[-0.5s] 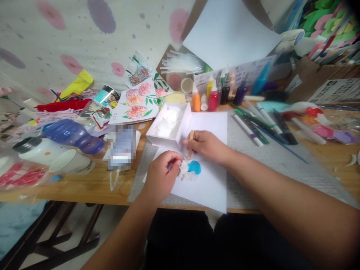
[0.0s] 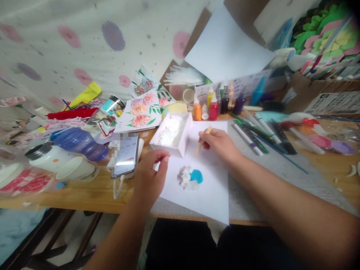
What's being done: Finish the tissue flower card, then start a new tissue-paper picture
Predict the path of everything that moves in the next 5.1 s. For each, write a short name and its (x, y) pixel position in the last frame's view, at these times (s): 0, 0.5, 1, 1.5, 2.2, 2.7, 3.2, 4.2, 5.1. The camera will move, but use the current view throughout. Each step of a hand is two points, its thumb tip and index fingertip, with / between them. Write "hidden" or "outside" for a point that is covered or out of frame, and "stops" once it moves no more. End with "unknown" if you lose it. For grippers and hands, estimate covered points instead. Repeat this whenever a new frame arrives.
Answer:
wooden craft stick: (202, 140) (206, 138) (204, 139) (203, 140) (206, 138) (200, 147) (197, 151) (195, 151) (200, 148)
small white tissue piece: hidden hidden (167, 120) (167, 127) (192, 160) (194, 167) (192, 170) (190, 169) (188, 170)
left hand: (164, 156)/(168, 155) (165, 133)/(167, 133) (164, 132)/(168, 123) (163, 134)/(168, 127) (188, 156)/(191, 158) (191, 165)/(195, 168) (189, 169)/(190, 170) (188, 170)/(185, 173) (185, 167)/(184, 167)
right hand: (199, 133)/(200, 142) (200, 130)/(202, 140) (199, 131)/(201, 140) (198, 131)/(201, 140) (202, 130)/(203, 139) (196, 140)/(199, 148) (193, 145)/(196, 153) (189, 147)/(195, 155) (193, 142)/(196, 151)

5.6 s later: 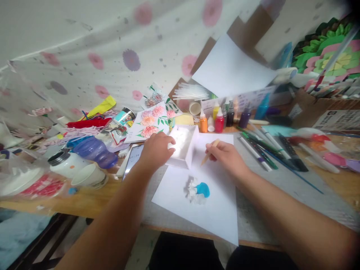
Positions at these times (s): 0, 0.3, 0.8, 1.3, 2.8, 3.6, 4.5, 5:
wooden craft stick: (210, 152) (209, 152) (213, 149) (215, 147) (244, 131) (219, 145) (211, 157) (213, 144)
small white cardboard box: (182, 146) (182, 146) (182, 146) (182, 146) (182, 146) (176, 137) (185, 123) (185, 123)
pile of white tissue pieces: (180, 141) (180, 141) (180, 141) hidden (225, 151) (209, 155) stops
left hand: (172, 148)/(174, 146) (172, 149)/(175, 149) (170, 136)/(172, 137) (190, 149)/(190, 142) (217, 157)/(223, 150) (168, 148)/(169, 149) (195, 170)/(194, 172) (191, 165)/(200, 162)
right hand: (206, 144)/(208, 154) (205, 144)/(207, 154) (208, 141)/(209, 150) (212, 138)/(212, 147) (247, 123)/(243, 131) (216, 139)/(221, 149) (205, 155)/(211, 162) (209, 144)/(214, 151)

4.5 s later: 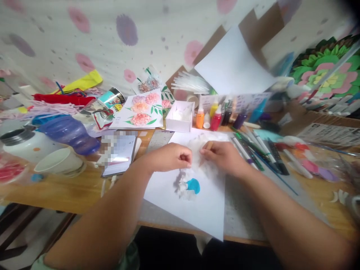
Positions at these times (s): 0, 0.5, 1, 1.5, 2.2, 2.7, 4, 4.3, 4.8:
wooden craft stick: (206, 154) (212, 140) (214, 143) (212, 150) (204, 158) (202, 158) (212, 156) (210, 157) (207, 155)
small white tissue piece: hidden hidden (193, 155) (199, 174) (197, 179) (192, 172) hidden hidden hidden
left hand: (188, 166)/(187, 167) (184, 160)/(193, 157) (188, 159)/(188, 162) (195, 174)/(196, 175) (195, 179)/(195, 175) (193, 165)/(190, 165) (199, 178)/(198, 184) (196, 172)/(197, 178) (193, 174)/(195, 179)
right hand: (201, 151)/(205, 159) (208, 140)/(212, 148) (208, 144)/(209, 149) (204, 153)/(212, 158) (196, 162)/(202, 165) (197, 161)/(201, 165) (204, 160)/(212, 164) (205, 159)/(209, 164) (200, 157)/(206, 162)

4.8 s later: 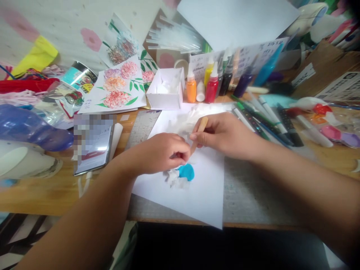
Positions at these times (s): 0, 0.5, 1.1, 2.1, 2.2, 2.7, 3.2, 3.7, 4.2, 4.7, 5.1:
wooden craft stick: (198, 136) (193, 144) (195, 150) (199, 136) (199, 137) (205, 127) (216, 114) (232, 104) (201, 149) (200, 139) (206, 134)
small white tissue piece: hidden hidden hidden hidden hidden hidden (198, 144) (208, 142) (189, 141) (197, 172) (192, 163)
left hand: (183, 160)/(186, 166) (178, 151)/(178, 152) (178, 139)/(178, 141) (184, 165)/(184, 166) (184, 165)/(183, 166) (185, 160)/(186, 159) (189, 147)/(192, 148) (202, 141)/(202, 146) (184, 145)/(184, 147) (193, 169)/(192, 168) (191, 158)/(190, 156)
right hand: (188, 140)/(197, 144) (183, 150)/(192, 152) (189, 155)/(199, 160) (191, 142)/(200, 147) (190, 142)/(199, 148) (194, 132)/(204, 139) (204, 119)/(216, 125) (218, 101)/(226, 111) (197, 159)/(197, 159) (195, 150)/(196, 152) (201, 141)/(206, 145)

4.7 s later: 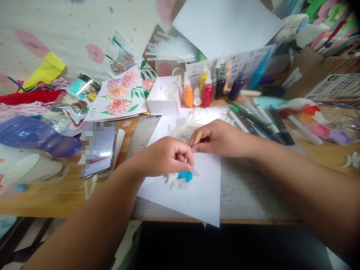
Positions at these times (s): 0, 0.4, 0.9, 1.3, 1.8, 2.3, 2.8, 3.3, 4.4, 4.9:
wooden craft stick: (196, 141) (201, 137) (194, 150) (193, 151) (214, 137) (223, 133) (217, 134) (206, 149) (200, 151) (225, 132)
small white tissue piece: (195, 172) (190, 164) (186, 165) (186, 164) hidden hidden hidden hidden hidden hidden
left hand: (190, 169)/(190, 169) (189, 160)/(189, 158) (189, 160)/(188, 159) (187, 159)/(186, 158) (190, 175)/(191, 162) (185, 161)/(188, 162) (190, 157)/(196, 156) (194, 170)/(200, 169) (188, 167)/(190, 167) (194, 174)/(191, 163)
right hand: (192, 152)/(193, 153) (197, 142)/(201, 146) (192, 157)/(193, 160) (190, 158)/(192, 160) (211, 145)/(216, 148) (219, 142)/(220, 144) (213, 145)/(221, 149) (197, 154)/(203, 157) (194, 156)/(199, 159) (215, 133)/(221, 139)

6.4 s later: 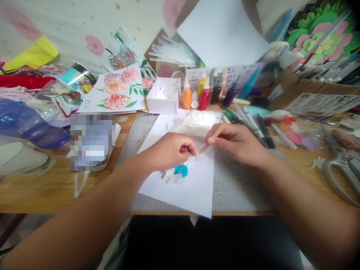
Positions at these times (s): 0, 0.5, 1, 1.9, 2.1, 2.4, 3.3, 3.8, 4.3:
wooden craft stick: (211, 140) (204, 150) (201, 153) (220, 136) (215, 139) (211, 140) (204, 152) (200, 155) (201, 154)
small white tissue piece: (198, 157) (192, 167) (189, 164) hidden hidden hidden hidden hidden hidden
left hand: (185, 155)/(196, 157) (184, 165)/(190, 168) (184, 166)/(187, 165) (188, 167)/(185, 165) (185, 162)/(185, 163) (182, 158)/(187, 160) (184, 169)/(185, 173) (185, 167)/(188, 171) (185, 164)/(187, 169)
right hand: (206, 141)/(213, 146) (200, 156)/(206, 158) (196, 159)/(197, 161) (214, 141)/(220, 145) (209, 144)/(216, 148) (206, 144)/(212, 148) (201, 156)/(207, 158) (196, 161)/(201, 163) (198, 160)/(203, 163)

